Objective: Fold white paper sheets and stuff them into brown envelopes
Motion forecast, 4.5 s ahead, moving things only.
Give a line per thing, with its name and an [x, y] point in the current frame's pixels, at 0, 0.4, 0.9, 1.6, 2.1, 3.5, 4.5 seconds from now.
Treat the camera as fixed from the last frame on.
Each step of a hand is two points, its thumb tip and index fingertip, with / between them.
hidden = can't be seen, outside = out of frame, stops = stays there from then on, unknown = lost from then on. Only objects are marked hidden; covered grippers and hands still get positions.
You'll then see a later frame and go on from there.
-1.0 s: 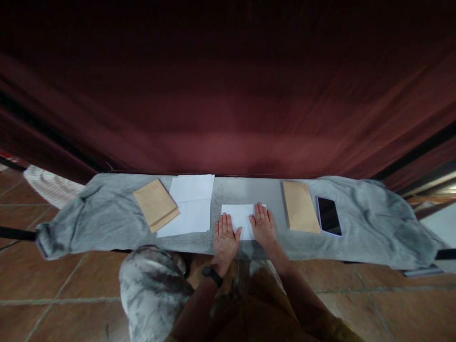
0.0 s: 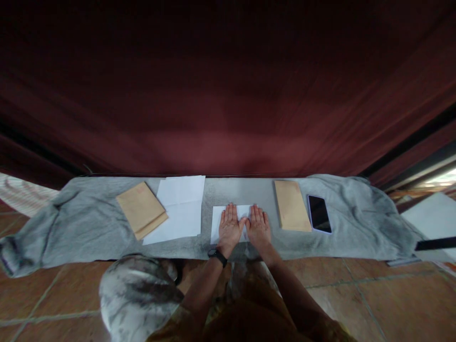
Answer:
right hand: [248, 220]/[252, 208] [247, 220]/[252, 208] [233, 221]/[233, 211] [246, 221]/[250, 208] [251, 224]/[255, 211] [252, 220]/[253, 226] [248, 233]/[244, 223]

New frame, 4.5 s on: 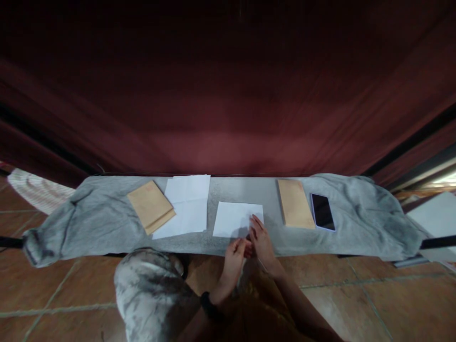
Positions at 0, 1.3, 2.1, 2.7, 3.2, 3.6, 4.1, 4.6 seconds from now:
left hand: [244, 238]/[250, 244] [218, 227]/[215, 214] [248, 227]/[246, 214] [232, 219]/[228, 208] [232, 220]/[231, 208] [232, 219]/[228, 208] [255, 227]/[251, 214] [236, 229]/[229, 216]
right hand: [252, 230]/[248, 220] [256, 231]/[256, 218] [245, 235]/[241, 220] [248, 227]/[251, 215] [239, 219]/[240, 207] [250, 218]/[254, 207] [256, 222]/[256, 208] [252, 220]/[256, 208]

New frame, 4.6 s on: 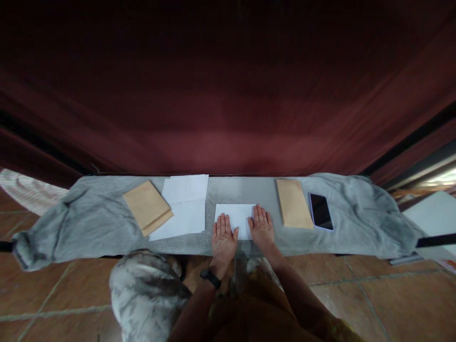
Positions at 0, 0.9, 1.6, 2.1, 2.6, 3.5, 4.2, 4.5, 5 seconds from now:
left hand: [235, 229]/[228, 216] [231, 231]/[224, 218] [246, 221]/[241, 209] [231, 217]/[228, 205] [231, 217]/[228, 205] [229, 216]/[226, 207] [241, 248]/[236, 229] [240, 252]/[236, 231] [239, 253]/[237, 232]
right hand: [251, 220]/[255, 208] [247, 239]/[250, 224] [250, 239]/[252, 224] [244, 230]/[245, 219] [240, 217]/[242, 206] [243, 240]/[243, 225] [252, 247]/[254, 231] [256, 248]/[259, 231] [242, 245]/[240, 231]

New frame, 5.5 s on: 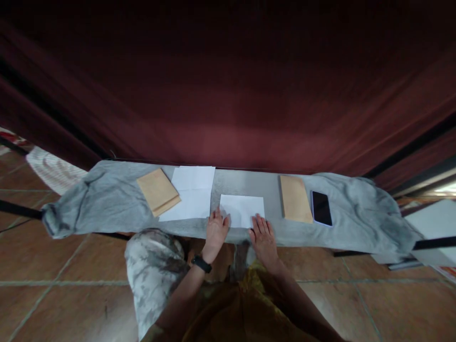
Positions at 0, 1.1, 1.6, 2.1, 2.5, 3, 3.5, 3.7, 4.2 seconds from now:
left hand: [226, 218]/[219, 209] [229, 236]/[238, 229] [227, 237]/[238, 228] [244, 209]/[241, 200] [235, 207]/[231, 196] [229, 214]/[227, 203] [233, 238]/[238, 223] [224, 235]/[234, 225] [227, 214]/[227, 215]
right hand: [251, 232]/[252, 219] [264, 224]/[259, 213] [244, 216]/[240, 207] [245, 212]/[242, 201] [251, 207]/[253, 197] [261, 213]/[262, 202] [254, 228]/[250, 216] [262, 228]/[252, 218] [259, 221]/[254, 218]

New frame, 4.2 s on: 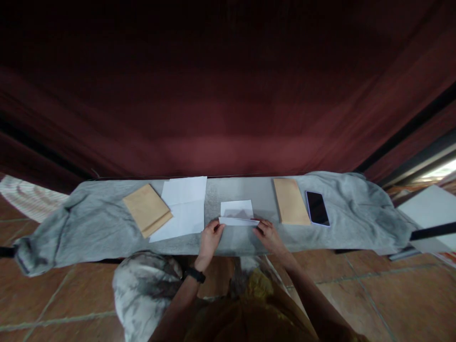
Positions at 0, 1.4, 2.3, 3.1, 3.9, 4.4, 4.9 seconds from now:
left hand: [222, 226]/[223, 227] [223, 218]/[220, 223] [240, 223]/[238, 212] [232, 223]/[224, 212] [232, 223]/[223, 212] [251, 216]/[245, 206] [234, 216]/[225, 206]
right hand: [257, 229]/[251, 226] [252, 212]/[253, 214] [241, 230]/[236, 217] [251, 216]/[252, 205] [244, 216]/[245, 205] [248, 219]/[245, 206] [245, 216]/[245, 205]

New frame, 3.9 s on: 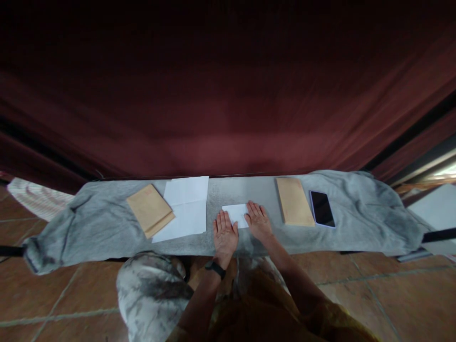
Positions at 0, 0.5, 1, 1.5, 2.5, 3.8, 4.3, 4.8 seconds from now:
left hand: [233, 223]/[225, 213] [253, 217]/[247, 206] [236, 216]/[227, 206] [232, 219]/[226, 207] [226, 221]/[224, 212] [235, 221]/[229, 213] [228, 222]/[233, 215] [233, 228]/[238, 216]
right hand: [246, 216]/[246, 205] [250, 219]/[247, 206] [247, 216]/[247, 205] [237, 220]/[236, 211] [249, 216]/[251, 205] [251, 215]/[249, 213] [259, 225]/[255, 215] [259, 224]/[256, 217]

